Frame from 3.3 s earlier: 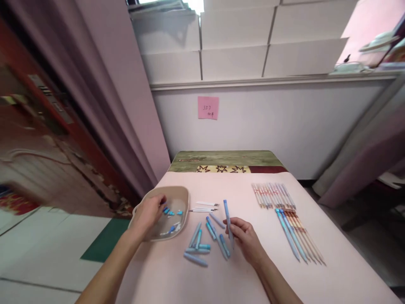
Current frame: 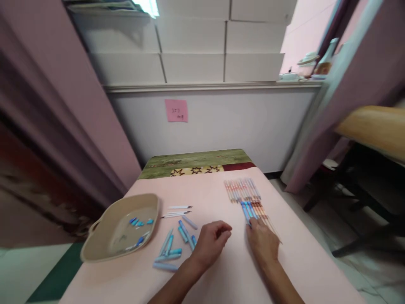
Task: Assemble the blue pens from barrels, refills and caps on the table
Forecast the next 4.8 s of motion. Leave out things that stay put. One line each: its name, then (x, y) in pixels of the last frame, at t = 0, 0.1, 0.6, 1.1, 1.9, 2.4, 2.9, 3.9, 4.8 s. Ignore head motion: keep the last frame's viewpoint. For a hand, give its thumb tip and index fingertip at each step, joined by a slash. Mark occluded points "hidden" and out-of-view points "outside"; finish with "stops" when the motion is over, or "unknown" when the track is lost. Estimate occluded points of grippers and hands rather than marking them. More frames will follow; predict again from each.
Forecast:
assembled blue pen: (247, 216) (248, 218) (248, 228) stops
pale blue tapered lower barrel: (189, 222) (189, 222) (189, 222) (189, 222) (189, 222) (185, 224) (183, 225) (180, 217) (178, 216)
left hand: (230, 234)/(234, 233) (204, 243)/(207, 240) (113, 248)/(118, 246) (127, 245)/(133, 241) (141, 239)/(146, 239) (143, 238)/(146, 238) (127, 237)/(132, 235) (131, 248)/(135, 245) (150, 222)/(152, 221)
right hand: (252, 226)/(252, 227) (249, 226)/(251, 224) (199, 209)/(202, 209) (198, 212)/(200, 212) (192, 219)/(193, 222) (190, 226)/(191, 228) (189, 226)/(190, 229) (185, 222)/(187, 220) (189, 219)/(188, 217)

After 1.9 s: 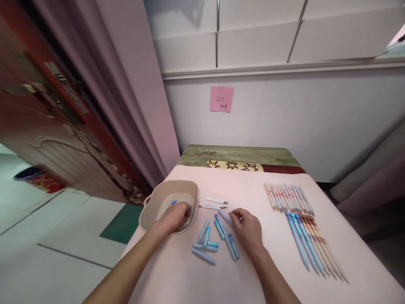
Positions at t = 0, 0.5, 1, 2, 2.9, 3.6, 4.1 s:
pale blue tapered lower barrel: (225, 219) (225, 216) (225, 217) (226, 210) (228, 211) (230, 230) (233, 235)
small white plastic clicker part: hidden hidden hidden hidden (195, 210) (187, 218) (190, 226)
left hand: (183, 218)/(187, 219) (185, 217)/(187, 219) (173, 213)/(177, 212) (176, 224)/(179, 222) (200, 209)/(200, 208) (189, 222)/(189, 216) (195, 226)/(192, 228)
right hand: (233, 213)/(232, 217) (229, 220)/(229, 221) (229, 219)/(229, 222) (228, 215)/(227, 213) (233, 214)/(230, 211) (237, 234)/(236, 237) (240, 247)/(239, 246)

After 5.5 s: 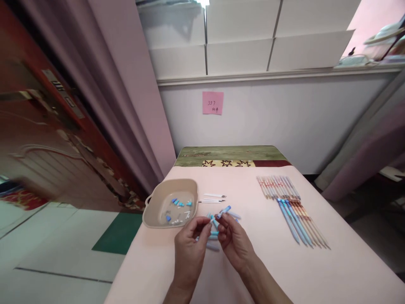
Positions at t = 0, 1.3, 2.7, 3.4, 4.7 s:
blue upper pen barrel: (223, 212) (211, 218) (155, 233) (154, 213) (222, 204)
beige plastic tray: (171, 203) (171, 203) (171, 203) (182, 209) (174, 211)
small white plastic clicker part: (211, 219) (200, 213) hidden hidden hidden
left hand: (211, 225)/(211, 222) (203, 215)/(202, 214) (154, 232)/(153, 227) (155, 210)/(157, 208) (187, 204)/(187, 199)
right hand: (223, 213)/(222, 214) (227, 216)/(219, 220) (205, 222)/(201, 214) (211, 205)/(211, 203) (222, 209)/(221, 206)

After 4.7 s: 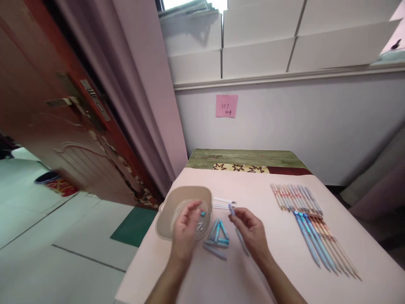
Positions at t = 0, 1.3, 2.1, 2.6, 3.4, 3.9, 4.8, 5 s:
blue upper pen barrel: (232, 210) (256, 206) (257, 208) (246, 212) (247, 215) (245, 224) stops
white pen refill: (220, 208) (220, 208) (230, 205) (237, 202) (238, 199) (240, 206) (201, 188) (180, 206)
left hand: (197, 208)/(197, 202) (217, 217)/(216, 208) (232, 202)/(237, 204) (236, 199)/(237, 202) (236, 192)/(241, 184) (242, 199)/(241, 202) (203, 182)/(200, 181) (186, 198)/(184, 200)
right hand: (232, 216)/(231, 213) (257, 205)/(253, 203) (260, 204)/(252, 204) (249, 213)/(243, 215) (248, 212)/(241, 213) (245, 216)/(238, 217) (245, 217)/(240, 221) (244, 219)/(239, 220)

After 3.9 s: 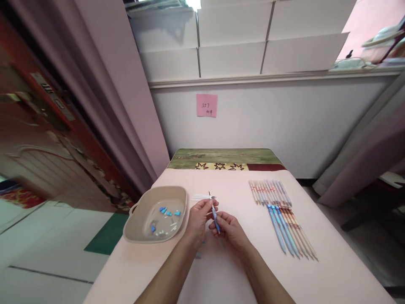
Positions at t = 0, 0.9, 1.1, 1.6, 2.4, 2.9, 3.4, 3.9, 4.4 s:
blue upper pen barrel: (216, 224) (217, 222) (216, 222) (198, 219) (179, 215) (137, 224) (142, 232) (154, 226) (158, 229)
white pen refill: (213, 207) (173, 192) (153, 211) (154, 216) (155, 224) stops
left hand: (214, 200)/(215, 202) (174, 185)/(173, 184) (159, 202)/(157, 205) (155, 220)/(157, 217) (170, 220)/(173, 219) (135, 228)/(136, 221) (142, 224)/(147, 218) (152, 221)/(156, 217) (158, 220)/(162, 217)
right hand: (217, 216)/(211, 218) (217, 217)/(214, 221) (216, 219)/(213, 220) (199, 218)/(196, 218) (177, 216)/(180, 214) (168, 218)/(169, 216) unknown

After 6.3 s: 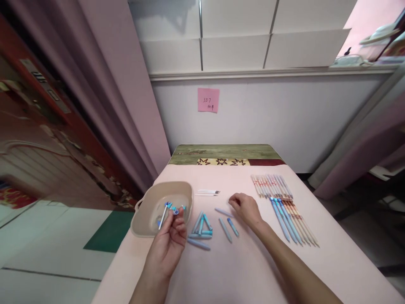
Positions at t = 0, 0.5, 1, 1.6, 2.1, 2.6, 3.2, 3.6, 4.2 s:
pale blue tapered lower barrel: (223, 212) (223, 212) (223, 212) (223, 212) (223, 212) (222, 212) (232, 229) (231, 231) (229, 231)
blue upper pen barrel: (175, 211) (175, 215) (184, 214) (192, 215) (171, 209) (180, 211) (179, 210) (186, 213) (204, 217)
white pen refill: (207, 194) (204, 197) (204, 220) (207, 222) (190, 212) (199, 214) (200, 216) (204, 219) hidden
left hand: (173, 214)/(178, 209) (173, 214)/(178, 211) (187, 214)/(190, 212) (196, 215)/(199, 213) (174, 210)/(176, 207) (183, 211)/(185, 209) (186, 210)/(188, 208) (190, 212)/(193, 210) (210, 216)/(211, 217)
right hand: (232, 200)/(231, 202) (211, 196)/(211, 198) (219, 225)/(219, 228) (217, 225)/(217, 230) (243, 213)/(242, 217) (228, 212)/(228, 212) (233, 233)/(228, 226) (233, 235)/(228, 228) (228, 233)/(229, 229)

